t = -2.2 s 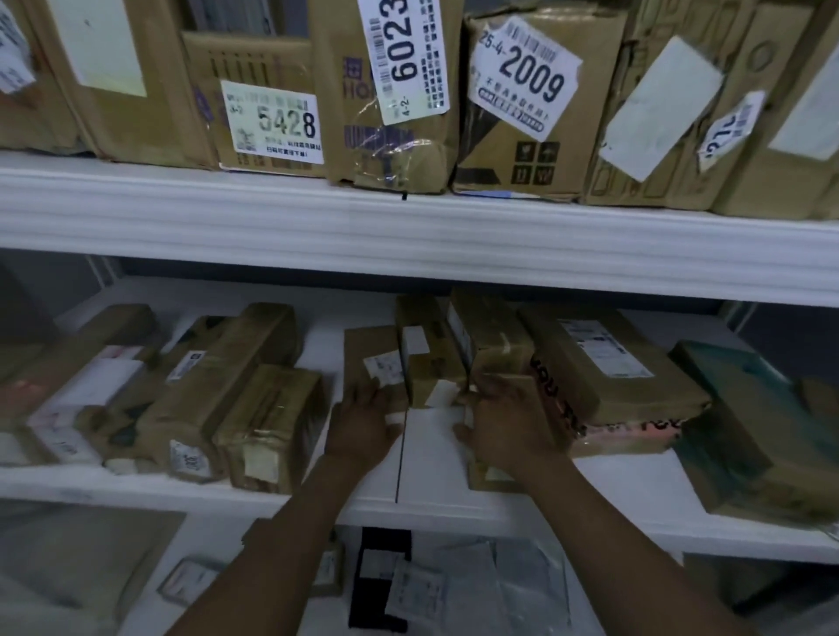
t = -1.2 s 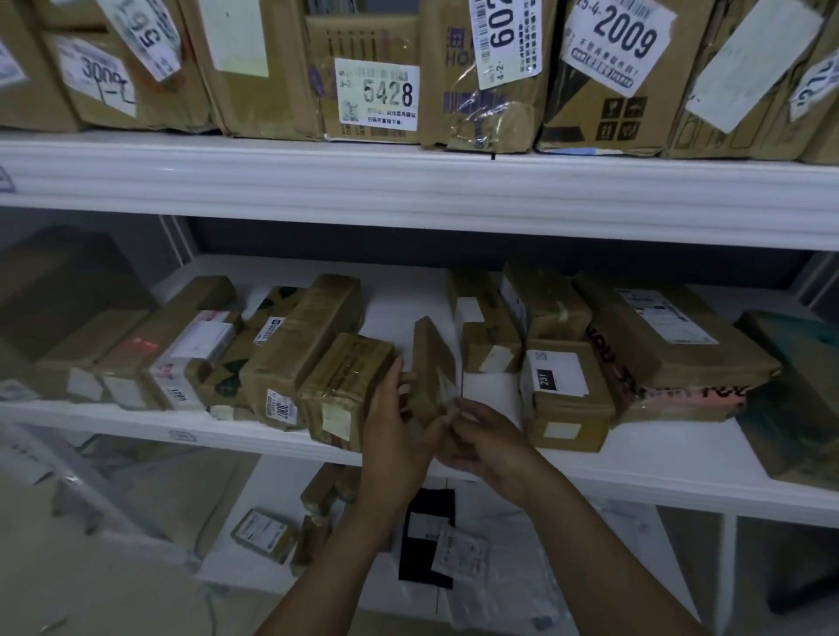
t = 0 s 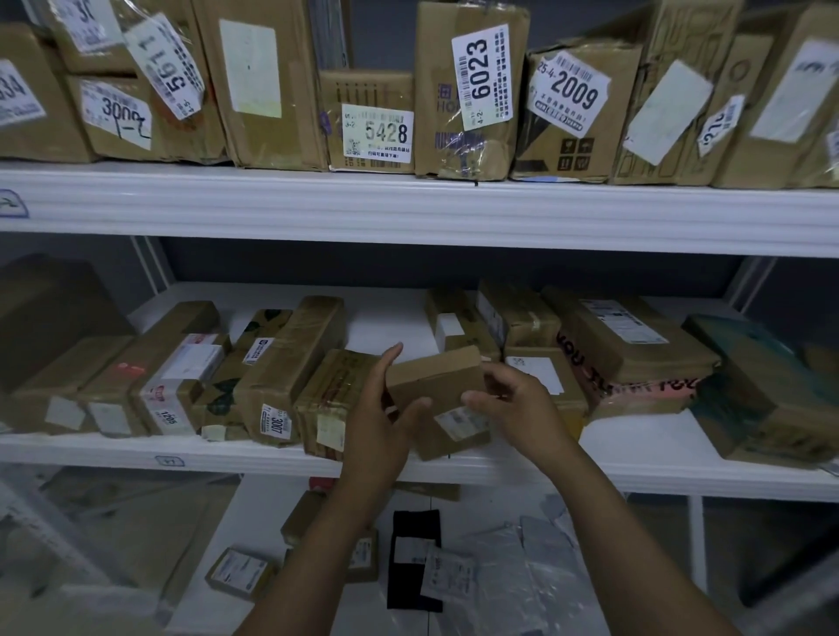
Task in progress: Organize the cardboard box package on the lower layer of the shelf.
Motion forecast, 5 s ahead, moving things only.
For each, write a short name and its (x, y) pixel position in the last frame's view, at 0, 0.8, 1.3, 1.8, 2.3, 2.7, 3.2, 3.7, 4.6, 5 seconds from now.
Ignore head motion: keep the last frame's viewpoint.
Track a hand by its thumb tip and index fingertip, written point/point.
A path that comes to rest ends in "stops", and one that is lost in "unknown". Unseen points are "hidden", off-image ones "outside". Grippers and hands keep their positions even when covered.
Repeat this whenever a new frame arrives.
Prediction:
thin flat cardboard box with white label: (440, 401) (420, 418) (401, 410) (375, 392) (382, 393) (375, 393) (382, 386) (385, 368) stops
long narrow plain cardboard box: (459, 324) (459, 324) (459, 324) (459, 324) (459, 324) (459, 324) (459, 324) (459, 324) (459, 353) (467, 357)
left hand: (432, 397)/(401, 348) (370, 409)/(350, 384) (344, 425)/(344, 368) (352, 427)/(341, 368) (361, 442)/(350, 393) (360, 441)/(356, 382) (362, 438)/(355, 384) (459, 377)/(458, 331) (502, 401)/(458, 369) (458, 380)/(444, 376)
right hand: (463, 394)/(460, 371) (435, 407)/(445, 391) (404, 462)/(417, 415) (371, 435)/(375, 389) (368, 431)/(376, 378) (368, 435)/(378, 367) (373, 425)/(385, 359) (491, 389)/(494, 376) (532, 404)/(523, 371) (488, 379)/(487, 357)

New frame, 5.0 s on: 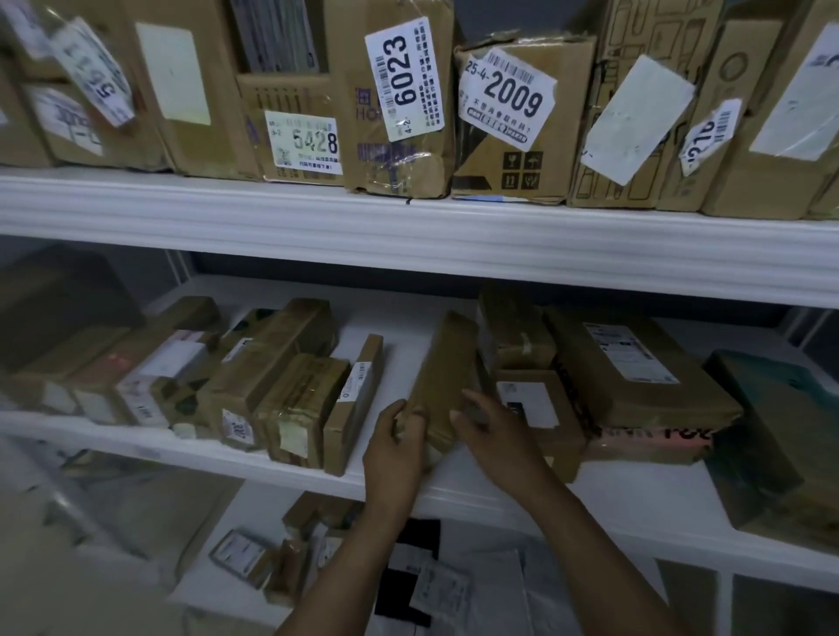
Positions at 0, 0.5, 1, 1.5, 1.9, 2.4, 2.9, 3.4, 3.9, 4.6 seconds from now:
long narrow plain cardboard box: (442, 379) (412, 414) (369, 406) (371, 395) (381, 384) stops
small yellow-taped box with barcode label: (540, 420) (540, 420) (540, 420) (540, 420) (529, 414) (471, 409) (430, 406) (425, 413) (424, 421) (429, 414)
taped cardboard box labeled 6095: (515, 330) (515, 330) (515, 330) (515, 330) (515, 330) (515, 330) (515, 330) (515, 330) (515, 330) (506, 354)
left hand: (418, 407)/(410, 399) (374, 434)/(382, 406) (307, 466)/(325, 409) (327, 457)/(337, 407) (356, 461)/(373, 419) (371, 481)/(379, 423) (391, 467)/(380, 409) (375, 448)/(394, 395) (418, 454)/(416, 396) (446, 433)/(428, 381)
right hand: (449, 409)/(458, 383) (391, 461)/(423, 404) (356, 458)/(374, 409) (375, 445)/(388, 400) (498, 436)/(525, 405) (496, 394)/(491, 384) (424, 431)/(430, 394) (433, 437)/(443, 392) (450, 402)/(456, 386) (498, 366)/(528, 338)

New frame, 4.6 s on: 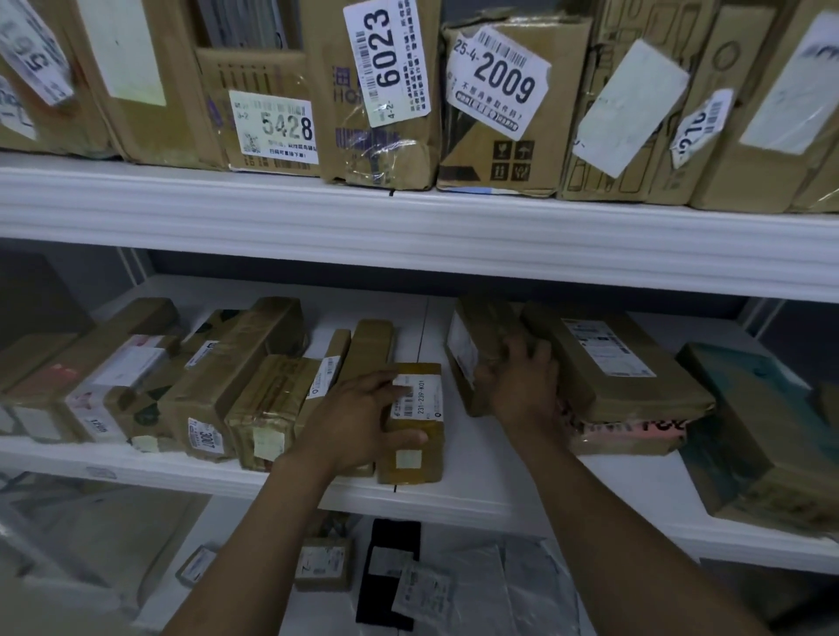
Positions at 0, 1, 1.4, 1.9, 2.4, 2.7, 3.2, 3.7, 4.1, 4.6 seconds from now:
taped cardboard box labeled 6095: (488, 351) (566, 428) (550, 429) (527, 434) (509, 416) (478, 406) stops
left hand: (433, 436)/(410, 382) (543, 431)/(513, 334) (550, 476)/(502, 348) (520, 479)/(514, 414) (433, 462)/(432, 391) (413, 460)/(422, 396) (466, 439)/(451, 363) (631, 410)/(621, 354) (611, 396)/(609, 375) (603, 400)/(556, 383)
right hand: (482, 364)/(510, 335) (658, 484)/(642, 434) (632, 443)/(612, 422) (555, 448)/(561, 385) (515, 460)/(511, 394) (502, 441)/(484, 392) (508, 439)/(496, 387) (710, 443)/(688, 413) (718, 442)/(701, 416) (664, 429)/(655, 384)

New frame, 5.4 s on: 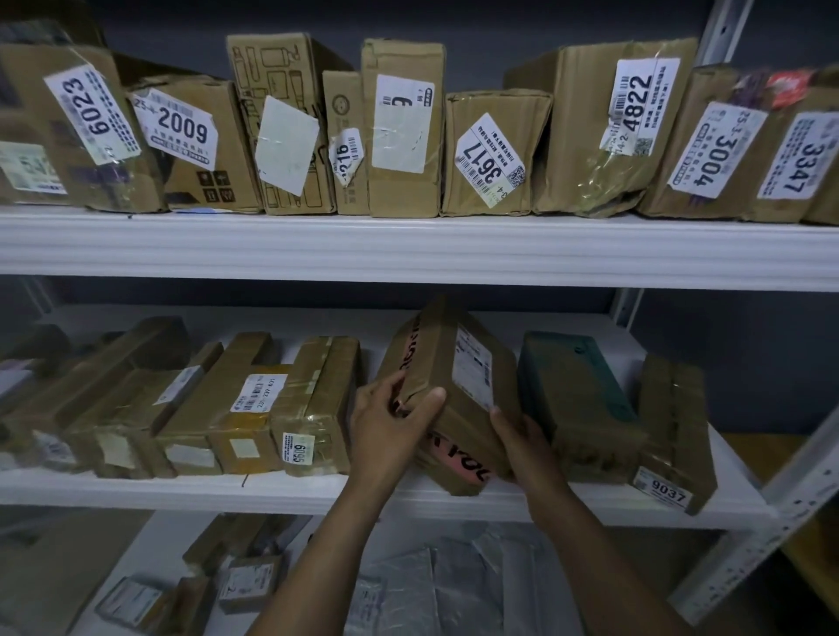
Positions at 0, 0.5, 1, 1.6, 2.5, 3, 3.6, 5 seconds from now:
cardboard box with pink THANK YOU tape: (447, 392) (443, 406) (460, 506) outside (449, 484) (448, 435) (398, 387) (410, 390)
left hand: (444, 389)/(410, 367) (380, 430)/(370, 404) (381, 550)/(371, 473) outside/(270, 542) (426, 604)/(400, 513) (377, 473)/(354, 417) (327, 439)/(328, 376) (588, 420)/(545, 393)
right hand: (491, 405)/(506, 405) (503, 419)/(498, 406) (518, 604)/(522, 502) outside/(521, 599) (480, 514)/(467, 429) (472, 468)/(462, 386) (426, 411)/(400, 345) (630, 440)/(625, 410)

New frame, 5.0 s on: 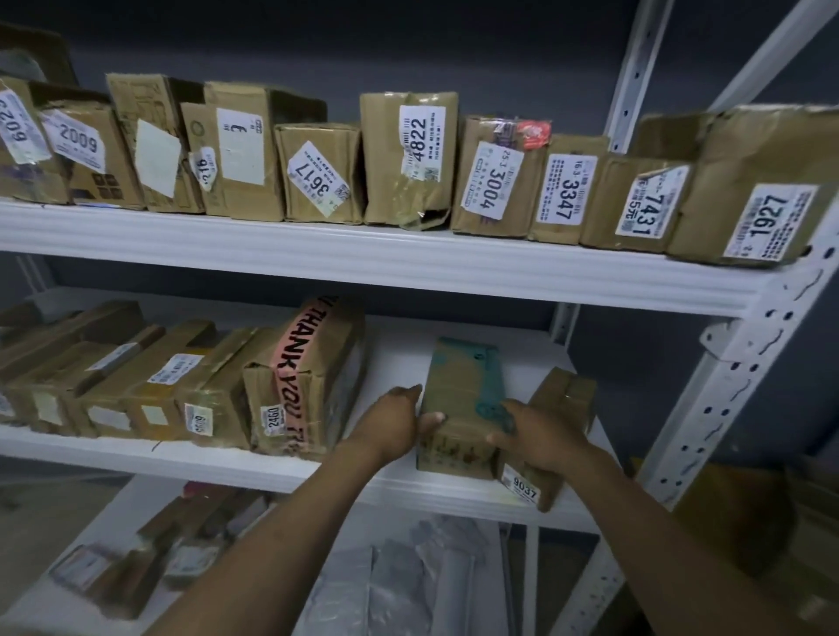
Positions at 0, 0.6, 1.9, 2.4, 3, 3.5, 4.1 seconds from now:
cardboard box with teal tape labeled 1649: (463, 405) (424, 394) (423, 412) (430, 416) (453, 403) (448, 416) (411, 414)
left hand: (443, 412)/(421, 387) (392, 405)/(386, 397) (404, 376)/(399, 339) (440, 421)/(367, 350) (425, 438)/(422, 332) (421, 430)/(445, 377) (343, 419)/(365, 375)
right hand: (485, 434)/(494, 410) (446, 406)/(441, 382) (462, 425)/(475, 367) (461, 416)/(483, 367) (473, 446)/(521, 364) (457, 443)/(488, 414) (412, 452)/(430, 400)

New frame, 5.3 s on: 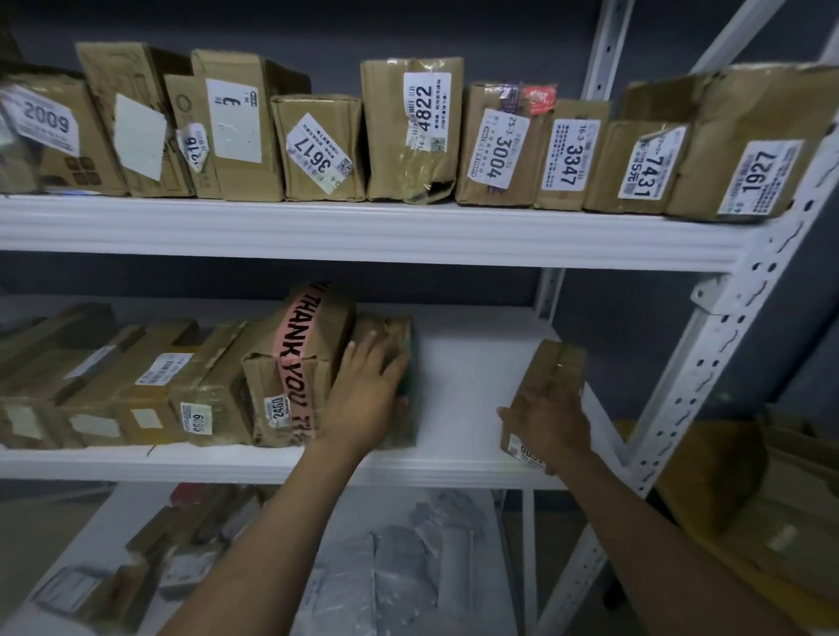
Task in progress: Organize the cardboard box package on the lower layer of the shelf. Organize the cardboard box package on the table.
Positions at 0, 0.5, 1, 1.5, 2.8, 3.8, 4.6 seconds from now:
slim cardboard box labeled 9037: (545, 403) (518, 395) (464, 385) (439, 373) (385, 405) hidden hidden
left hand: (396, 398)/(401, 353) (495, 441)/(489, 393) (428, 413)/(444, 388) (385, 421)/(393, 375) (146, 571)/(178, 518) outside (89, 616)/(95, 585)
right hand: (497, 407)/(521, 399) (515, 437)/(528, 398) (463, 429)/(461, 384) (443, 414)/(434, 372) (218, 539)/(245, 495) (29, 585)/(60, 562) (81, 621)/(98, 592)

